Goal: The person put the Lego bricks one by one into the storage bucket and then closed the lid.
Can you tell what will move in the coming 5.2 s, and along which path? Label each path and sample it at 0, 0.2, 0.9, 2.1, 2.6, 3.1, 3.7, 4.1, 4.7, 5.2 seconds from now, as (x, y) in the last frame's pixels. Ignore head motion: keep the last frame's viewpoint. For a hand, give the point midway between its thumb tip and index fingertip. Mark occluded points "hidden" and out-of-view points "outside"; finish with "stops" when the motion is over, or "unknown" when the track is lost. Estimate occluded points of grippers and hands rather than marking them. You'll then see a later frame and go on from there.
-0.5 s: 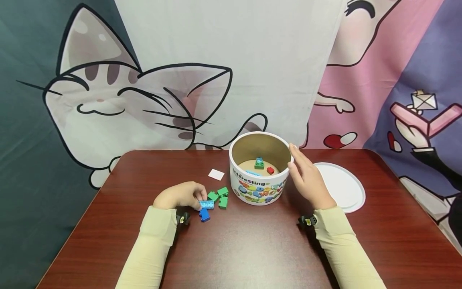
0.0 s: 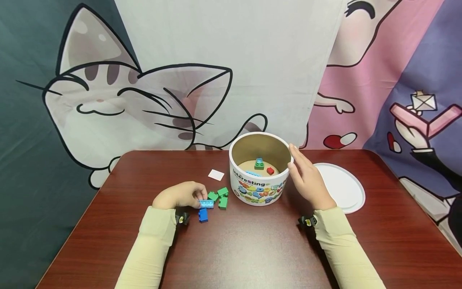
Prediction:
long light blue Lego brick: (206, 204) (206, 203) (210, 194) (218, 169) (225, 160) (240, 146) (249, 145) (247, 170) stops
left hand: (199, 204) (200, 203) (206, 195) (215, 172) (221, 162) (234, 147) (245, 146) (245, 143) (224, 159) (212, 194)

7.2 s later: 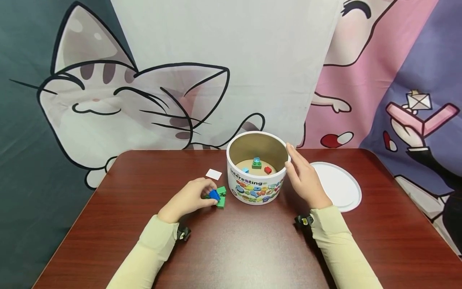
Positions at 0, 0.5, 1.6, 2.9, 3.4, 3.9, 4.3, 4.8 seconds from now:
dark blue Lego brick: (214, 195) (219, 186) (228, 151) hidden hidden hidden hidden hidden
left hand: (215, 198) (220, 188) (228, 153) (222, 148) (211, 164) (215, 172) (217, 178) (212, 180)

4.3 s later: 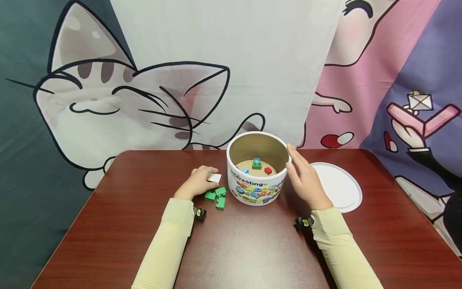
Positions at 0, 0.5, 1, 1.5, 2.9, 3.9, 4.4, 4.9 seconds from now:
flat white Lego piece: (214, 177) (213, 179) (213, 177) (215, 172) (230, 156) (249, 169) stops
left hand: (217, 178) (212, 180) (212, 179) (214, 174) (230, 157) (247, 146) (230, 146) (217, 169)

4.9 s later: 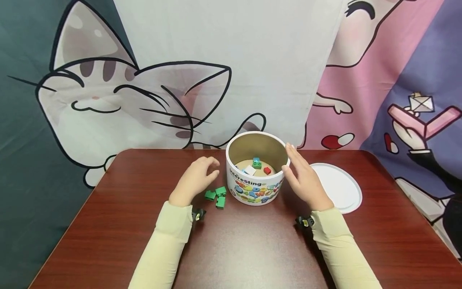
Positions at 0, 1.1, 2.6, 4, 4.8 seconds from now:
green Lego brick: (210, 194) (211, 194) (211, 186) (215, 162) (221, 155)
left hand: (217, 169) (210, 195) (209, 188) (214, 164) (220, 156)

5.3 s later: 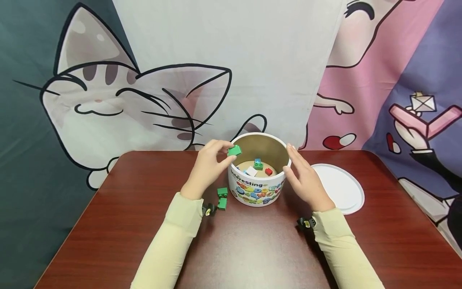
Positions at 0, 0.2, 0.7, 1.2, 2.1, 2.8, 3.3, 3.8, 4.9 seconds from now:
green Lego brick: (234, 151) (241, 148) (249, 162) stops
green Lego brick: (222, 192) (222, 192) (222, 192) (222, 192) (222, 192) (223, 192) (223, 191) (218, 187) (219, 171)
left hand: (233, 152) (240, 150) (239, 141) (226, 149) (222, 182) (224, 193) (224, 192) (220, 187) (221, 172)

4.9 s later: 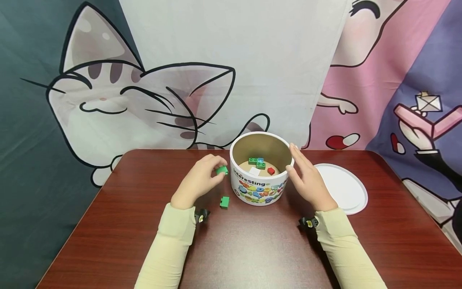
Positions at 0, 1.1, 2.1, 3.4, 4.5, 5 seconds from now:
green Lego brick: (222, 170) (232, 155) (248, 167) stops
left hand: (224, 171) (232, 155) (247, 144) (227, 183) (227, 206) (228, 206)

